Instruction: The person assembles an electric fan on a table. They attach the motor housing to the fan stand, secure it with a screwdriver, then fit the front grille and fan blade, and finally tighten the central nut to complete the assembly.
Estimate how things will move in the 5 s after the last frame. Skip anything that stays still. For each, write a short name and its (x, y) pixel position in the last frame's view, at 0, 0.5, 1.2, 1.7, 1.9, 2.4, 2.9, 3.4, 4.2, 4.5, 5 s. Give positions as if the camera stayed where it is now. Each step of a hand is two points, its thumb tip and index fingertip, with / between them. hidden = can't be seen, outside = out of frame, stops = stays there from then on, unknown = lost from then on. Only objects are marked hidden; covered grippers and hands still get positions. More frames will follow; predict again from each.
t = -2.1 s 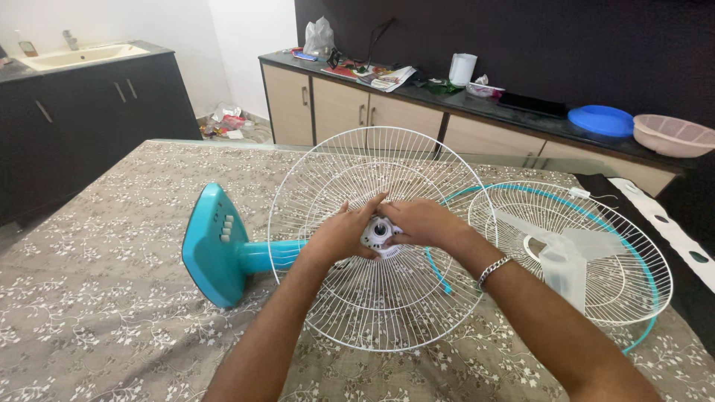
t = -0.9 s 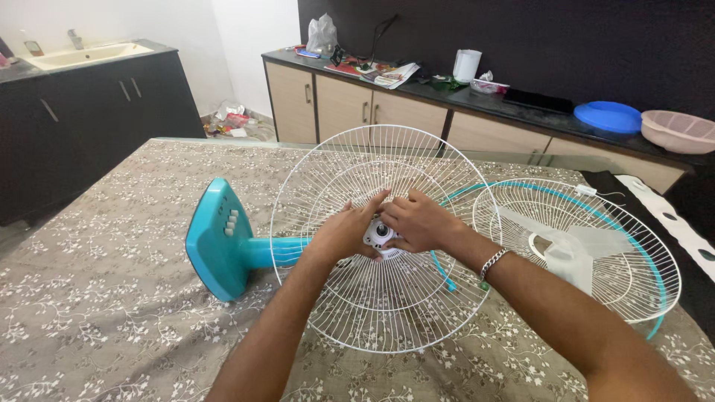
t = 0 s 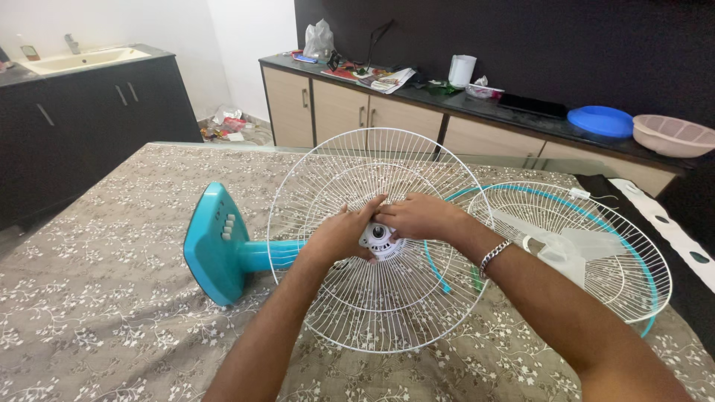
white wire rear grille: (381, 238) (381, 239) (382, 242) (382, 240) (381, 242) (381, 243) (382, 245) (384, 243) (386, 244) (381, 243) (376, 219)
white plastic grille lock nut: (379, 232) (378, 234) (381, 237) (383, 234) (385, 236) (391, 240) (391, 245) (394, 242) (395, 230) stops
left hand: (370, 265)/(383, 194) (372, 260)/(383, 194) (384, 248)/(383, 212) (381, 243)/(376, 236) (381, 244)/(377, 238) (383, 244)/(379, 238) (385, 246)/(381, 242) (387, 247)/(384, 243) (286, 213)/(276, 207) (273, 223)/(289, 224) (270, 220)/(282, 218)
right hand: (394, 244)/(380, 222) (397, 239)/(378, 219) (391, 251)/(378, 221) (391, 251)/(382, 218) (383, 252)/(387, 222) (380, 254)/(396, 238) (382, 256)/(394, 243) (384, 248)/(393, 246) (474, 253)/(505, 246) (489, 262)/(471, 261) (483, 219)/(469, 218)

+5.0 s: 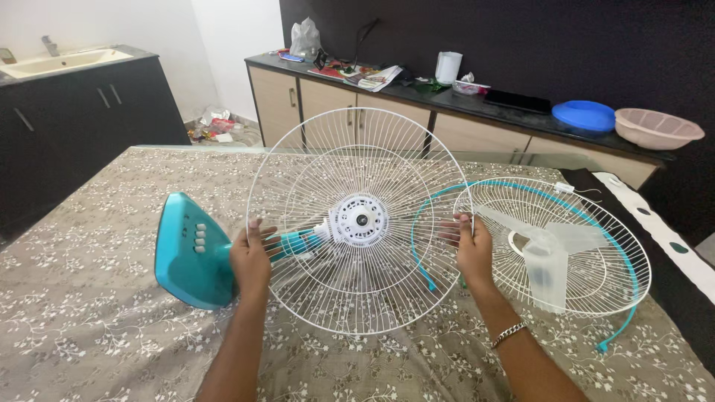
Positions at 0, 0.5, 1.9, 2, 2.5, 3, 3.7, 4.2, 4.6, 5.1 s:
white wire rear grille: (360, 220) (362, 229) (368, 232) stops
white plastic grille lock nut: (362, 220) (362, 220) (368, 233) (368, 233) (367, 232) (369, 233) (369, 233) (369, 233) hidden hidden
translucent three-blade fan propeller: (545, 241) (545, 241) (545, 241) (545, 241) (545, 241) (545, 241) (544, 239) (552, 168) (381, 245) (373, 237)
left hand: (252, 224)/(265, 222) (275, 226)/(254, 214) (374, 251)/(374, 223) (371, 253)/(376, 223) (359, 251)/(377, 230) (326, 215)/(310, 179) (262, 218)/(272, 218) (264, 210)/(263, 212) (310, 217)/(295, 203) (369, 233)/(363, 231)
right hand: (466, 217)/(454, 217) (462, 230)/(464, 230) (375, 237)/(371, 229) (374, 237)/(371, 231) (372, 239)/(370, 231) (440, 227)/(446, 217) (551, 259)/(563, 267) (557, 219)/(561, 214) (434, 259)/(431, 247) (421, 250)/(419, 234)

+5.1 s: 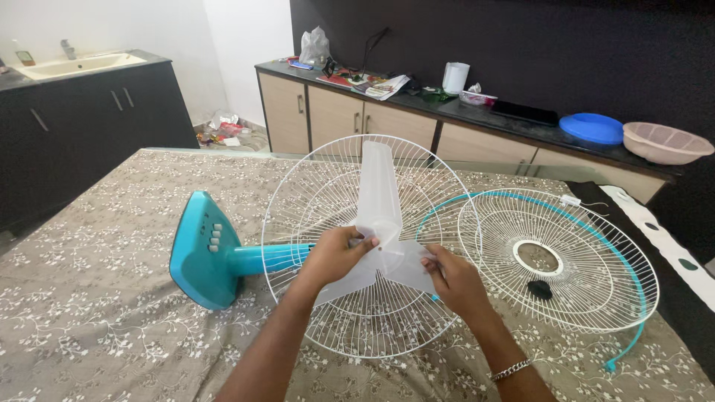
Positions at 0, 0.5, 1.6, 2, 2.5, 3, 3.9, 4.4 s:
black blade cap nut: (540, 289) (540, 289) (541, 288) (541, 287) (499, 219) (383, 244) stops
left hand: (376, 243)/(369, 241) (369, 239)/(362, 236) (366, 235)/(350, 208) (376, 255)/(374, 240) (372, 238)/(370, 226) (390, 267)/(396, 223) (386, 263)/(383, 243) (384, 261)/(376, 243)
right hand: (427, 262)/(426, 245) (463, 255)/(461, 244) (503, 271)/(511, 270) (532, 291)/(533, 289) (492, 226)/(506, 209) (386, 257)/(395, 239) (409, 254)/(413, 231) (415, 307)/(425, 296)

